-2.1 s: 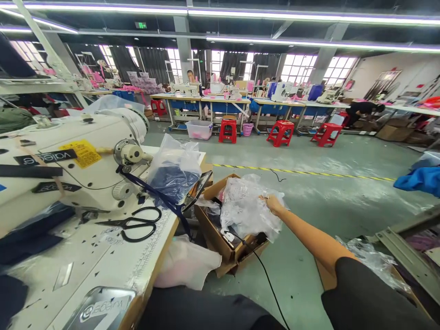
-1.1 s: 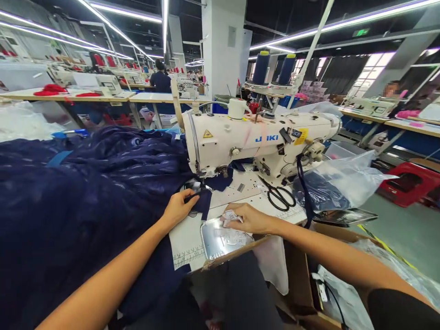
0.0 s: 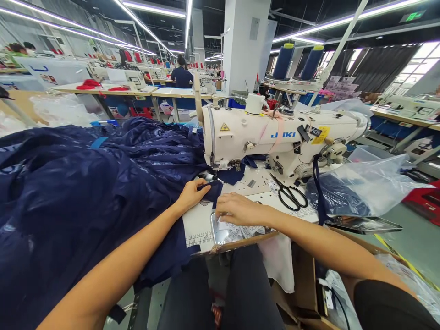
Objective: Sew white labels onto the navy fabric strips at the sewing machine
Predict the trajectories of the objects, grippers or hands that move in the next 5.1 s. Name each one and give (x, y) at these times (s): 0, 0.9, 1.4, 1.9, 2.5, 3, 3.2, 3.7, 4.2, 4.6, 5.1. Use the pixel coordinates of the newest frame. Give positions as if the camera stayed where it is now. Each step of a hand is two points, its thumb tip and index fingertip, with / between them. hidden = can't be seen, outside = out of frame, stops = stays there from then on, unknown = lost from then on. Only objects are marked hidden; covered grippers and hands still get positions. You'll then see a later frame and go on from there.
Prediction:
white label: hidden (237, 213) (213, 194) (211, 187) (201, 189) hidden hidden hidden hidden hidden hidden
navy fabric strip: (214, 192) (214, 193) (207, 192) (208, 195) (197, 196) (214, 182) (214, 187) stops
right hand: (222, 220)/(220, 220) (237, 203)/(238, 205) (219, 185)/(223, 187) (214, 181)/(218, 183) (227, 184)/(225, 181) (255, 162)/(252, 164) (241, 178)/(239, 180) (230, 189)/(230, 192) (220, 186)/(220, 189) stops

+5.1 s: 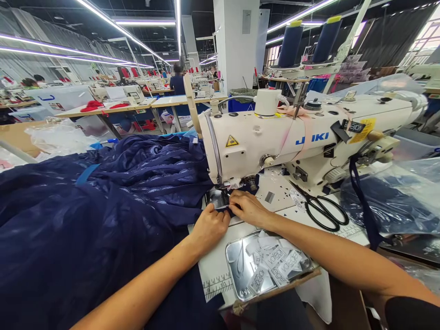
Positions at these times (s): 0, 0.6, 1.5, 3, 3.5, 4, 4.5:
navy fabric strip: (225, 211) (227, 214) (222, 221) (229, 208) (228, 204) (216, 197) (223, 196)
left hand: (224, 217)/(227, 216) (222, 221)/(220, 223) (218, 225)/(220, 230) (223, 210)/(229, 211) (225, 207)/(227, 211) (202, 196)/(208, 195) (220, 203)/(223, 202)
right hand: (230, 206)/(231, 212) (237, 218)/(231, 216) (238, 216)/(228, 211) (238, 198)/(228, 198) (238, 196)/(228, 195) (232, 210)/(228, 204) (236, 203)/(227, 205)

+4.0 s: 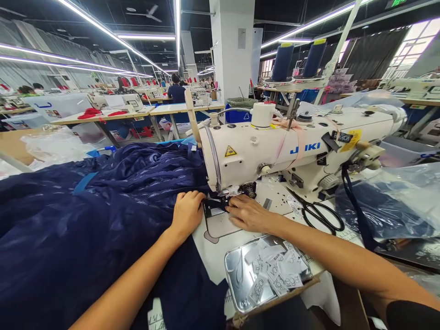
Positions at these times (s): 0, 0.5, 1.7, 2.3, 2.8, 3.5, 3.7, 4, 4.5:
left hand: (200, 204)/(206, 203) (219, 211)/(222, 210) (215, 216)/(226, 213) (214, 214)/(225, 211) (213, 206)/(222, 204) (213, 206)/(217, 200) (213, 206)/(216, 201) (212, 205)/(216, 201) (214, 201)/(216, 198)
right hand: (231, 218)/(227, 212) (235, 210)/(226, 212) (236, 213)/(228, 213) (233, 218)/(226, 209) (232, 215)/(226, 202) (240, 214)/(237, 211) (239, 215)/(237, 213) (234, 218)/(235, 215) (230, 218)/(233, 215)

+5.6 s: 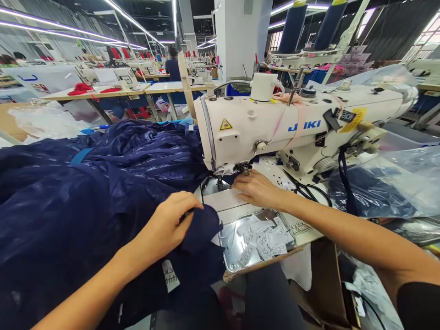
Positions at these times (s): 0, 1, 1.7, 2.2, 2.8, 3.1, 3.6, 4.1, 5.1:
white label: hidden (217, 206) (218, 206) (206, 189) hidden hidden hidden (219, 192) hidden
navy fabric strip: (205, 225) (220, 219) (219, 216) (205, 205) (223, 193) stops
left hand: (195, 212)/(204, 215) (226, 195)/(223, 208) (227, 203)/(226, 205) (210, 191)/(208, 194) (222, 195)/(220, 200) (223, 197)/(220, 204) (222, 199)/(221, 198) (222, 199)/(221, 201) (221, 201)/(224, 204)
right hand: (237, 196)/(234, 193) (232, 204)/(225, 203) (220, 195)/(226, 199) (252, 172)/(251, 176) (261, 159)/(260, 162) (240, 193)/(239, 197) (227, 191)/(228, 197) (227, 193)/(226, 198) (233, 189)/(223, 187)

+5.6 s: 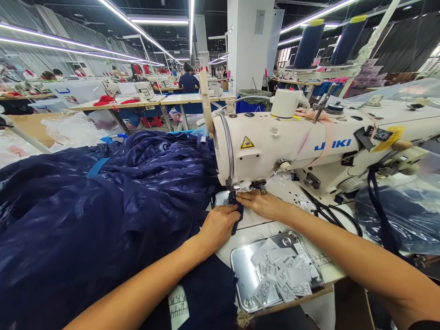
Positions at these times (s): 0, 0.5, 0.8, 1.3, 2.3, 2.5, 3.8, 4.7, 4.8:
navy fabric strip: (238, 214) (239, 212) (238, 209) (223, 203) (229, 197) (231, 196) (228, 195) stops
left hand: (235, 217)/(239, 220) (234, 212)/(239, 216) (236, 211)/(240, 211) (207, 202)/(218, 196) (230, 208)/(230, 210) (234, 211)/(232, 214) (220, 209)/(232, 206) (220, 203)/(225, 196) (219, 201)/(226, 193)
right hand: (247, 203)/(235, 200) (247, 199)/(235, 198) (246, 199)/(235, 196) (239, 215)/(237, 207) (241, 209)/(234, 211) (243, 208)/(236, 211) (239, 211)/(234, 203) (237, 213)/(240, 200) (241, 212)/(243, 204)

